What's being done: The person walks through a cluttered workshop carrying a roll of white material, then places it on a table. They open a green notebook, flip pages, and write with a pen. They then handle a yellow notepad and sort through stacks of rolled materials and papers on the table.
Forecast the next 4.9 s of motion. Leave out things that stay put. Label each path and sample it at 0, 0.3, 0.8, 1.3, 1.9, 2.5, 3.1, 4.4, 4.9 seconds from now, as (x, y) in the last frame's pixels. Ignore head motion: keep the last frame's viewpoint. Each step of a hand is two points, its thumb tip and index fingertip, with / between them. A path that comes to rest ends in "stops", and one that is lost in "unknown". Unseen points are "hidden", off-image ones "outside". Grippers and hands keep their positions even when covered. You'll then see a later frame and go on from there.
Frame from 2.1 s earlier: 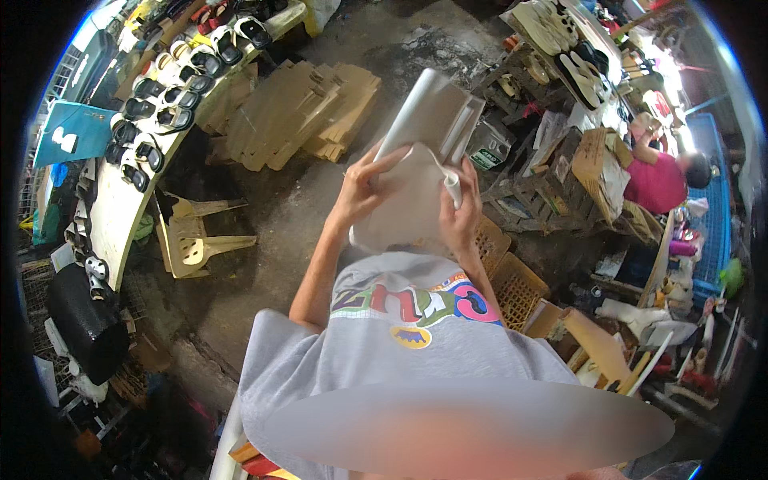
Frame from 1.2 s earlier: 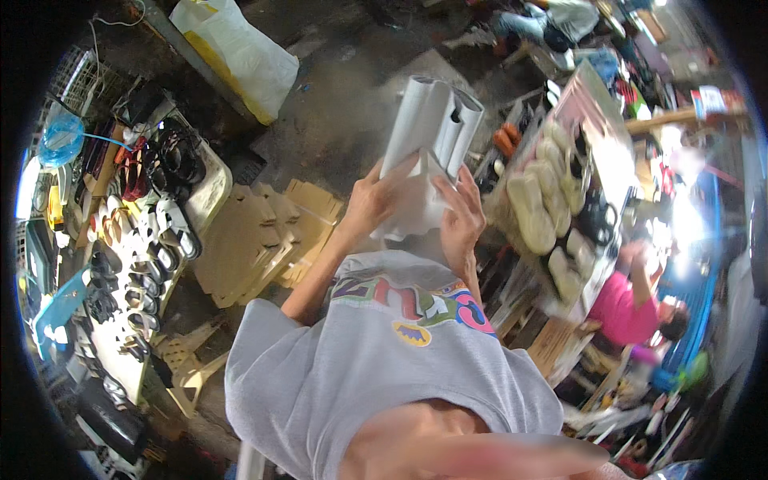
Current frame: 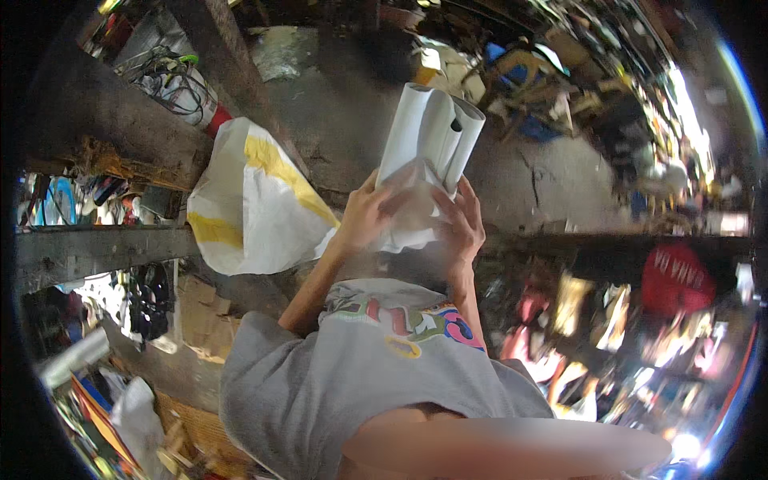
large folded roll of white material: (422, 156) (405, 48) outside outside outside hidden hidden hidden hidden
left hand: (402, 198)/(413, 166) (406, 89)/(393, 60) outside outside outside unknown
right hand: (443, 210)/(434, 190) (449, 90)/(428, 65) outside outside outside unknown

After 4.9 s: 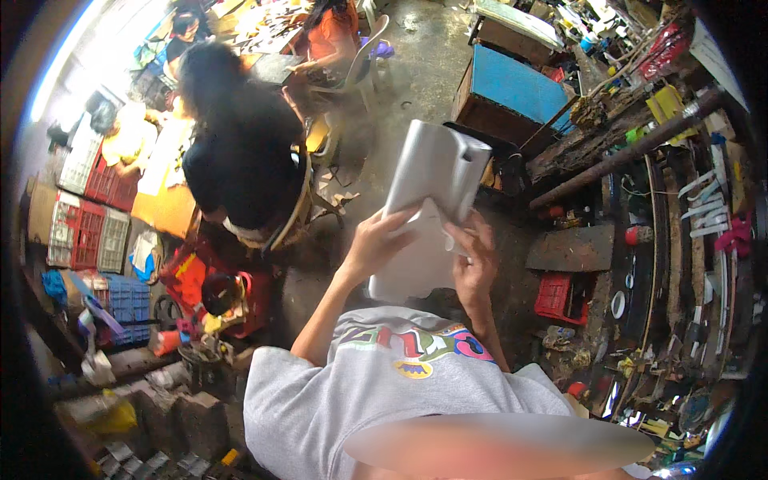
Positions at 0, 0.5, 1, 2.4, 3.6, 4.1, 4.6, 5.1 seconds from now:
large folded roll of white material: (428, 202) (435, 31) outside outside outside stops
left hand: (415, 240)/(414, 210) (428, 52)/(428, 35) outside outside outside outside outside outside
right hand: (457, 251)/(451, 226) (457, 58)/(451, 40) outside outside outside outside outside outside

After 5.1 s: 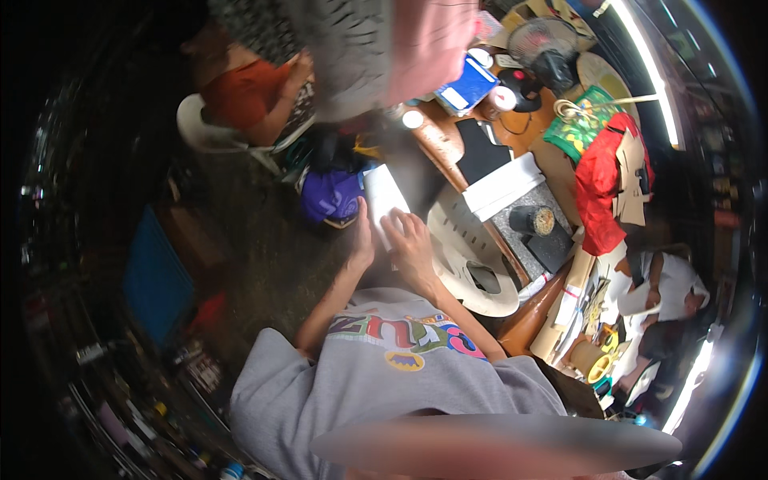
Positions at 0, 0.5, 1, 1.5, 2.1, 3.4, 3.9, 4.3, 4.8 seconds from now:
small white sheet of material: (388, 204) (242, 253) (98, 233) (109, 71) outside hidden hidden hidden hidden
left hand: (366, 206)/(376, 201) (248, 269)/(248, 263) (105, 237)/(108, 225) (101, 116)/(107, 103) (149, 67)/(155, 63) (114, 103)/(112, 90) (106, 84)/(97, 87) (98, 88)/(91, 94) (87, 84)/(81, 87)
right hand: (395, 247)/(384, 217) (275, 281)/(268, 247) (121, 230)/(99, 229) (114, 77)/(117, 60) outside (115, 99)/(110, 98) (105, 69)/(103, 71) (96, 76)/(93, 79) (85, 79)/(84, 80)

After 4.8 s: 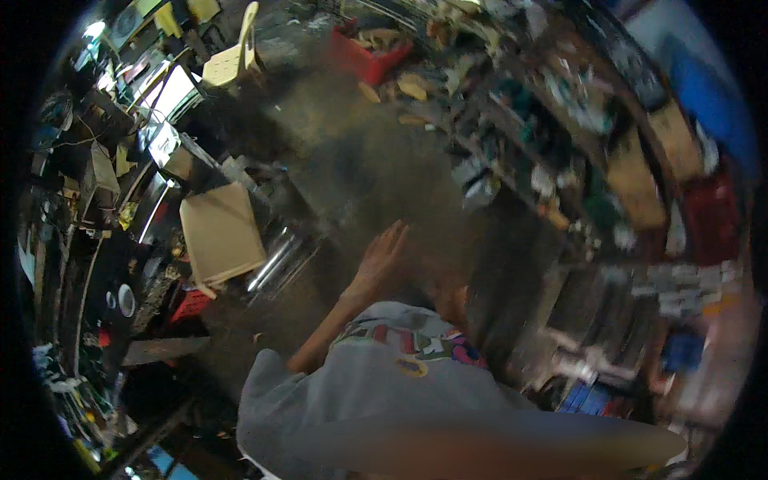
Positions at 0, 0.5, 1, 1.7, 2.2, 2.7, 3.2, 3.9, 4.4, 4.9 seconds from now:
left hand: (402, 274)/(405, 230) (352, 85)/(327, 57) outside outside outside outside outside outside outside outside
right hand: (423, 279)/(422, 263) (358, 65)/(361, 37) outside outside outside outside outside outside outside outside

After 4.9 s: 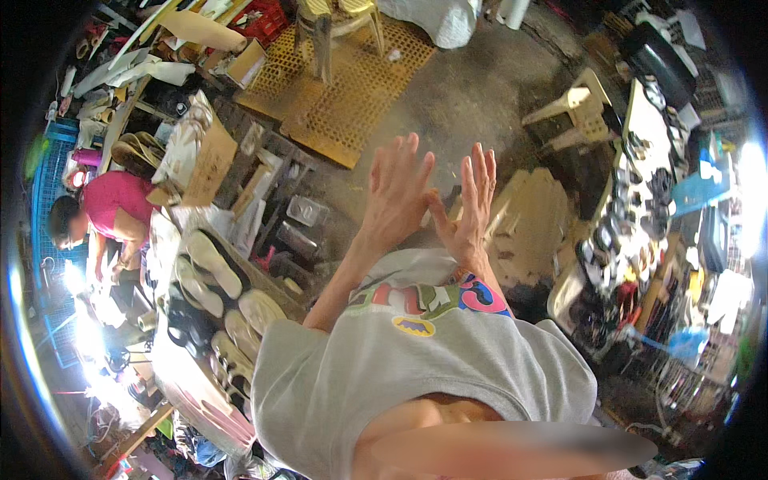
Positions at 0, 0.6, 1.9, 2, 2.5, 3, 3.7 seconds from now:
left hand: (430, 192)/(430, 151) outside outside outside outside outside outside
right hand: (427, 194)/(458, 157) outside outside outside outside outside outside

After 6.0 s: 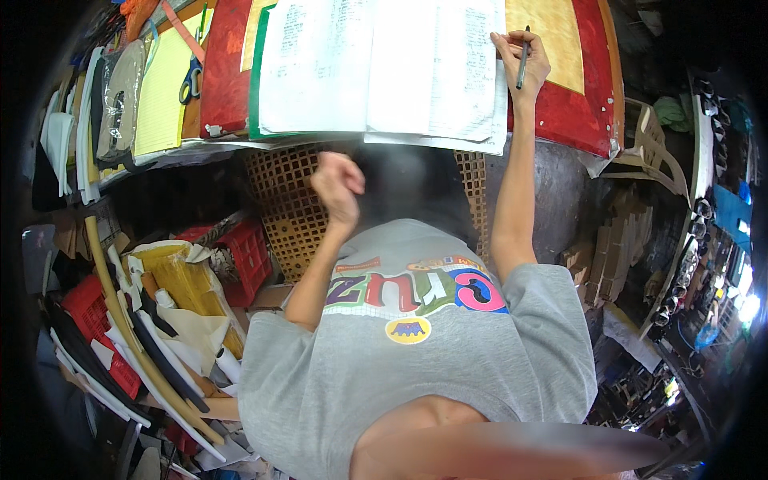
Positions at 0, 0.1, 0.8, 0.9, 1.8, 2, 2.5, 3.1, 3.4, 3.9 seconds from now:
left hand: (336, 159)/(357, 170) (394, 172)/(399, 172) (450, 129)/(404, 70) (465, 130)/(429, 72) (476, 122)/(445, 73) (432, 103)/(432, 71) (392, 102)/(344, 60) (475, 125)/(453, 77) (478, 127)/(456, 80) (475, 123)/(464, 83)
right hand: (493, 35)/(509, 35) (493, 35)/(509, 35) (490, 37)/(503, 35) (498, 34)/(507, 34) (508, 31)/(507, 33) (509, 31)/(507, 33) (509, 30)/(506, 31) (512, 32)/(508, 33) (514, 36)/(511, 34) (516, 36)/(512, 36)

